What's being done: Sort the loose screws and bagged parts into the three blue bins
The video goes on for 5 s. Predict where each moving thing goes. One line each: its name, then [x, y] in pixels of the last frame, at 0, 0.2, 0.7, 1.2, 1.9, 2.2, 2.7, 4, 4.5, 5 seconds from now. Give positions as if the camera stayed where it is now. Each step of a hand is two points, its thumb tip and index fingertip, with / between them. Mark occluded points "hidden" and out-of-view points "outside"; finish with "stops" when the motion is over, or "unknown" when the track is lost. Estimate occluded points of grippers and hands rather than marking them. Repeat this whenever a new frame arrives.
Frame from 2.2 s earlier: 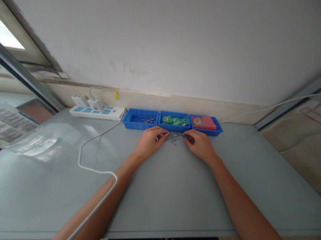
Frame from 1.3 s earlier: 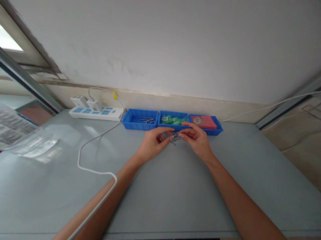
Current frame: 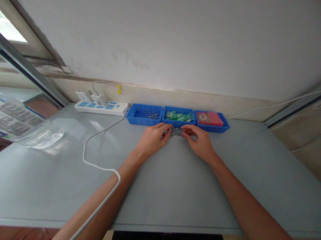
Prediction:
small silver screw: hidden [186, 130] [182, 134] [177, 130] hidden hidden hidden hidden hidden hidden
small silver screw: hidden hidden hidden hidden hidden hidden hidden [181, 132] [154, 116] hidden
left hand: [169, 130]/[174, 128] [173, 133]/[177, 128] [179, 139]/[181, 136] [172, 130]/[172, 131] [175, 138]/[176, 139] [175, 138]/[176, 140] [176, 138]/[177, 139] [177, 136]/[180, 130] [155, 117]/[154, 117] [173, 133]/[173, 131]
right hand: [183, 133]/[181, 129] [187, 128]/[188, 122] [183, 131]/[185, 123] [182, 132]/[185, 124] [202, 137]/[197, 133] [195, 135]/[191, 133] [186, 133]/[182, 135] [183, 132]/[186, 123] [181, 141]/[180, 135] [187, 132]/[181, 131]

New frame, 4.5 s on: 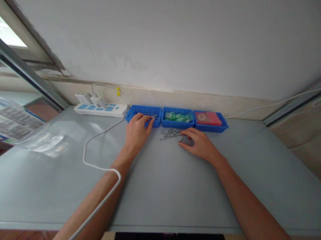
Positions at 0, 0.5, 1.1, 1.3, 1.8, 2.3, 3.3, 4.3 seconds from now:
small silver screw: hidden [181, 132] [180, 134] [180, 133] [149, 116] hidden hidden hidden
small silver screw: hidden hidden hidden hidden hidden [185, 131] [173, 127] hidden
left hand: [154, 118]/[153, 118] [172, 133]/[173, 132] [179, 137]/[179, 138] [179, 138]/[178, 140] [151, 111]/[153, 118] [173, 131]/[171, 136] [174, 130]/[172, 134] [178, 132]/[176, 141]
right hand: [181, 142]/[179, 136] [186, 133]/[180, 131] [184, 132]/[184, 126] [183, 132]/[183, 127] [188, 134]/[184, 131] [187, 133]/[182, 127] [185, 131]/[184, 128] [186, 133]/[185, 135]

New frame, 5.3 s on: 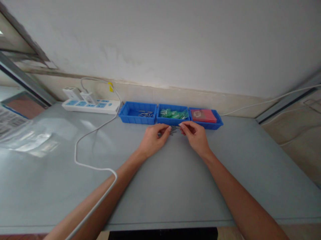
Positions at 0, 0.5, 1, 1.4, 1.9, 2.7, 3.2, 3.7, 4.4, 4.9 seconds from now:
small silver screw: [180, 125] [177, 131] [146, 113] hidden hidden hidden hidden hidden hidden hidden
small silver screw: hidden hidden hidden hidden [178, 126] [158, 115] hidden hidden hidden hidden
small silver screw: hidden hidden hidden hidden hidden hidden [176, 128] [175, 129] [147, 111] hidden
left hand: [172, 129]/[172, 132] [175, 136]/[175, 139] [147, 108]/[150, 114] [164, 116]/[165, 124] [168, 122]/[169, 128] [158, 114]/[159, 120] [159, 115]/[162, 121] [172, 133]/[173, 133] [148, 109]/[150, 115] [162, 114]/[164, 124]
right hand: [180, 125]/[179, 127] [176, 127]/[176, 127] [183, 130]/[178, 128] [183, 131]/[177, 128] [179, 126]/[182, 121] [181, 124]/[185, 121] [179, 127]/[181, 123] [176, 129]/[178, 125] [181, 126]/[182, 125] [181, 133]/[178, 132]

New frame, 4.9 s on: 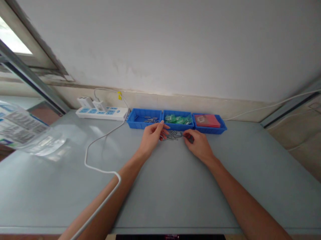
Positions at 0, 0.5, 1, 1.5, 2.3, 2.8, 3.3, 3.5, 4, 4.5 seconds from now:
small silver screw: hidden [182, 132] [180, 138] [154, 119] hidden hidden hidden hidden hidden hidden
small silver screw: hidden hidden hidden hidden hidden hidden [184, 132] [182, 135] [179, 137] [155, 120]
left hand: [168, 120]/[169, 129] [174, 124]/[174, 130] [182, 138]/[180, 138] [153, 117]/[151, 117] [168, 121]/[168, 125] [171, 122]/[170, 127] [176, 128]/[175, 129] [182, 138]/[181, 138] [179, 137]/[178, 140] [155, 117]/[158, 120]
right hand: [185, 138]/[183, 136] [184, 134]/[186, 131] [181, 139]/[183, 133] [185, 138]/[181, 137] [187, 137]/[181, 131] [186, 137]/[180, 136] [184, 131]/[187, 124] [183, 132]/[186, 125] [182, 133]/[183, 126] [182, 138]/[177, 138]

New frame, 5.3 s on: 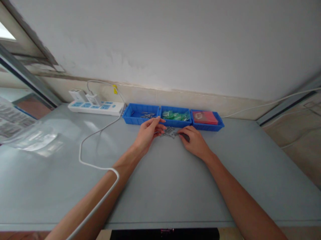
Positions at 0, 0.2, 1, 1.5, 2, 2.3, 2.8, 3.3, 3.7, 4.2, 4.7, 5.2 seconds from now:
small silver screw: hidden [177, 135] [178, 131] [149, 111] hidden hidden hidden hidden hidden hidden hidden hidden
small silver screw: hidden hidden hidden hidden hidden [181, 127] [177, 134] [152, 116] hidden hidden hidden hidden
small silver screw: hidden hidden hidden hidden hidden hidden hidden hidden hidden [179, 129] [176, 133] [151, 115]
left hand: [164, 116]/[165, 122] [164, 116]/[165, 123] [175, 135]/[179, 133] [151, 113]/[153, 116] [161, 114]/[166, 121] [174, 134]/[175, 129] [173, 136]/[174, 136] [152, 118]/[151, 117] [160, 124]/[161, 124] [168, 132]/[170, 128] [173, 135]/[173, 136] [153, 114]/[155, 119]
right hand: [181, 135]/[176, 134] [179, 134]/[176, 135] [178, 129]/[178, 126] [179, 132]/[177, 132] [179, 133]/[177, 135] [182, 126]/[182, 125] [178, 130]/[177, 126] [173, 140]/[170, 138] [177, 137]/[172, 137] [180, 129]/[178, 123] [178, 131]/[176, 123] [172, 140]/[168, 138]

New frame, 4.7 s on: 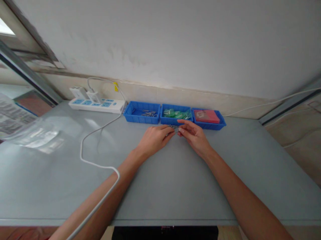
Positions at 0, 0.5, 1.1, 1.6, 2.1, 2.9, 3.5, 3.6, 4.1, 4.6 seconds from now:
small silver screw: [177, 131] [152, 113] hidden hidden hidden hidden hidden hidden hidden hidden
small silver screw: hidden hidden hidden hidden hidden hidden [178, 130] [178, 131] [173, 132] [149, 110]
left hand: [174, 133]/[174, 134] [154, 112]/[156, 117] [165, 134]/[166, 133] [165, 132]/[169, 127] [170, 133]/[170, 132] [164, 128]/[164, 130] [167, 131]/[168, 132] [167, 131]/[169, 130] [171, 134]/[172, 132] [151, 115]/[149, 114]
right hand: [179, 129]/[177, 121] [173, 139]/[168, 136] [171, 135]/[171, 133] [178, 130]/[175, 132] [176, 133]/[173, 132] [178, 133]/[171, 129] [180, 130]/[179, 125] [179, 130]/[180, 124] [175, 133]/[177, 123] [177, 134]/[175, 126]

